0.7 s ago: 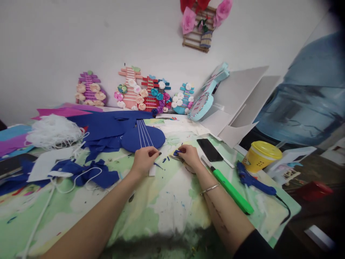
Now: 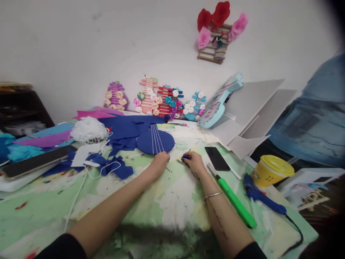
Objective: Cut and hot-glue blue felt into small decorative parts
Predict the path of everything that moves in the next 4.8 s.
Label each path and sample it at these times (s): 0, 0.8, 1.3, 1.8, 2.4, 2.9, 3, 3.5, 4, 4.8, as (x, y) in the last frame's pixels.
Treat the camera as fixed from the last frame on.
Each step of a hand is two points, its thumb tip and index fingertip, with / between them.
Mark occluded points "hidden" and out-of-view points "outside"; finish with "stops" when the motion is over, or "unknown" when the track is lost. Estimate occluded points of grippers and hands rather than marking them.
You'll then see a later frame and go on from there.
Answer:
small white foam rectangle: (154, 170) (147, 169) (148, 167) (159, 161) (172, 159) (174, 155) (172, 156) (179, 152) (188, 148) (186, 148)
left hand: (168, 160)/(169, 162) (148, 170)/(143, 172) (148, 168)/(144, 169) (163, 157)/(163, 162) (171, 160)/(166, 166) (156, 163)/(159, 159) (162, 158)/(164, 157) (167, 160)/(169, 161) (157, 168)/(157, 159) (139, 156)/(132, 161)
right hand: (185, 159)/(182, 156) (187, 156)/(186, 154) (187, 155)/(185, 152) (176, 156)/(172, 152) (174, 158)/(173, 155) (178, 153)/(177, 152) (176, 154)/(176, 153) (182, 150)/(183, 149) (190, 146)/(191, 147) (189, 147)/(190, 147)

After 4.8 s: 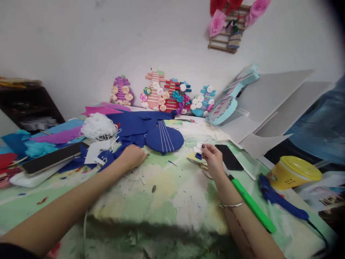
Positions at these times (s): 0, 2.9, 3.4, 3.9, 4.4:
blue felt strip: (133, 140) (133, 140) (136, 135) (141, 130) (147, 122)
large blue felt sheet: (130, 124) hidden (108, 125) stops

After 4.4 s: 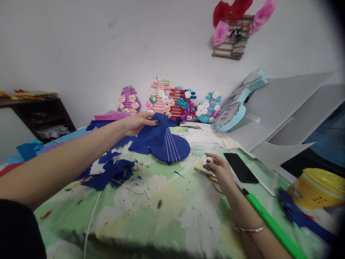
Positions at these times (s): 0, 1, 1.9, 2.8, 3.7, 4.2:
small white foam rectangle: (205, 160) (213, 161) (213, 163) (208, 162) (185, 219) (185, 224)
blue felt strip: (153, 132) (154, 181) (186, 192) (184, 188) (174, 185) (174, 183)
left hand: (158, 124)/(163, 122) (147, 166)/(149, 167) (186, 177)/(185, 169) (186, 167)/(185, 167) (166, 166)/(165, 157) (179, 239)/(183, 227)
right hand: (207, 162)/(205, 155) (213, 161)/(212, 158) (212, 163)/(209, 159) (213, 167)/(210, 161) (192, 220)/(184, 213) (190, 225)/(184, 218)

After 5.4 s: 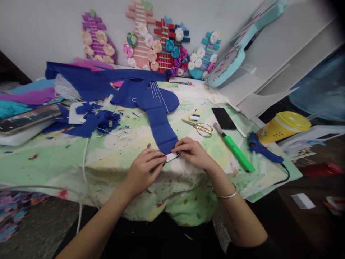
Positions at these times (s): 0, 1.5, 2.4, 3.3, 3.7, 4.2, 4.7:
small white foam rectangle: (172, 156) (173, 152) (169, 143) (171, 139) (168, 127) stops
blue felt strip: (161, 127) (164, 124) (169, 121) stops
left hand: (163, 163)/(169, 160) (171, 154)/(169, 156) (168, 142)/(168, 146) (168, 137)/(170, 140) (168, 127)/(168, 128) stops
right hand: (178, 153)/(170, 153) (166, 115)/(168, 109) (174, 109)/(174, 106) (186, 129)/(181, 128) (174, 144)/(171, 135) (168, 133)/(165, 127) (182, 137)/(175, 139)

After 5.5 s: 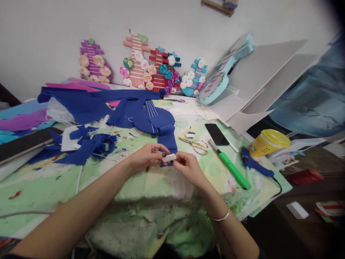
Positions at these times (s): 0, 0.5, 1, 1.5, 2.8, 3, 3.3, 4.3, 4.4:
small white foam rectangle: (169, 158) (170, 155) (171, 155) (160, 137) (162, 160) (162, 160) (162, 160) (168, 162) (168, 162)
left hand: (168, 155)/(170, 154) (168, 154)/(168, 151) (169, 155)/(168, 154) (160, 139)/(156, 138) (157, 155)/(162, 157) (157, 155)/(162, 157) (161, 156)/(163, 157) (161, 154)/(165, 154) (133, 196)/(142, 185)
right hand: (174, 162)/(173, 165) (181, 168)/(182, 170) unknown

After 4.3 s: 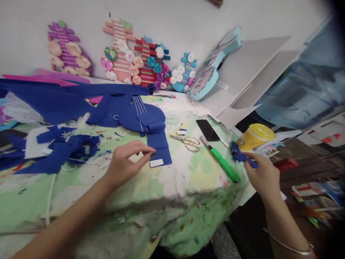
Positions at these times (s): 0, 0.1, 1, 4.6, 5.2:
small white foam rectangle: (156, 163) (156, 163) (156, 163) (166, 186) (167, 187)
blue hot glue gun: (241, 156) (241, 157) (250, 151) hidden hidden
left hand: (149, 154)/(154, 154) (118, 204)/(129, 190) (146, 174)/(153, 165) (165, 190)/(164, 185) (165, 190)/(165, 184)
right hand: (246, 161)/(243, 154) (251, 166)/(247, 154) (248, 161)/(247, 153) unknown

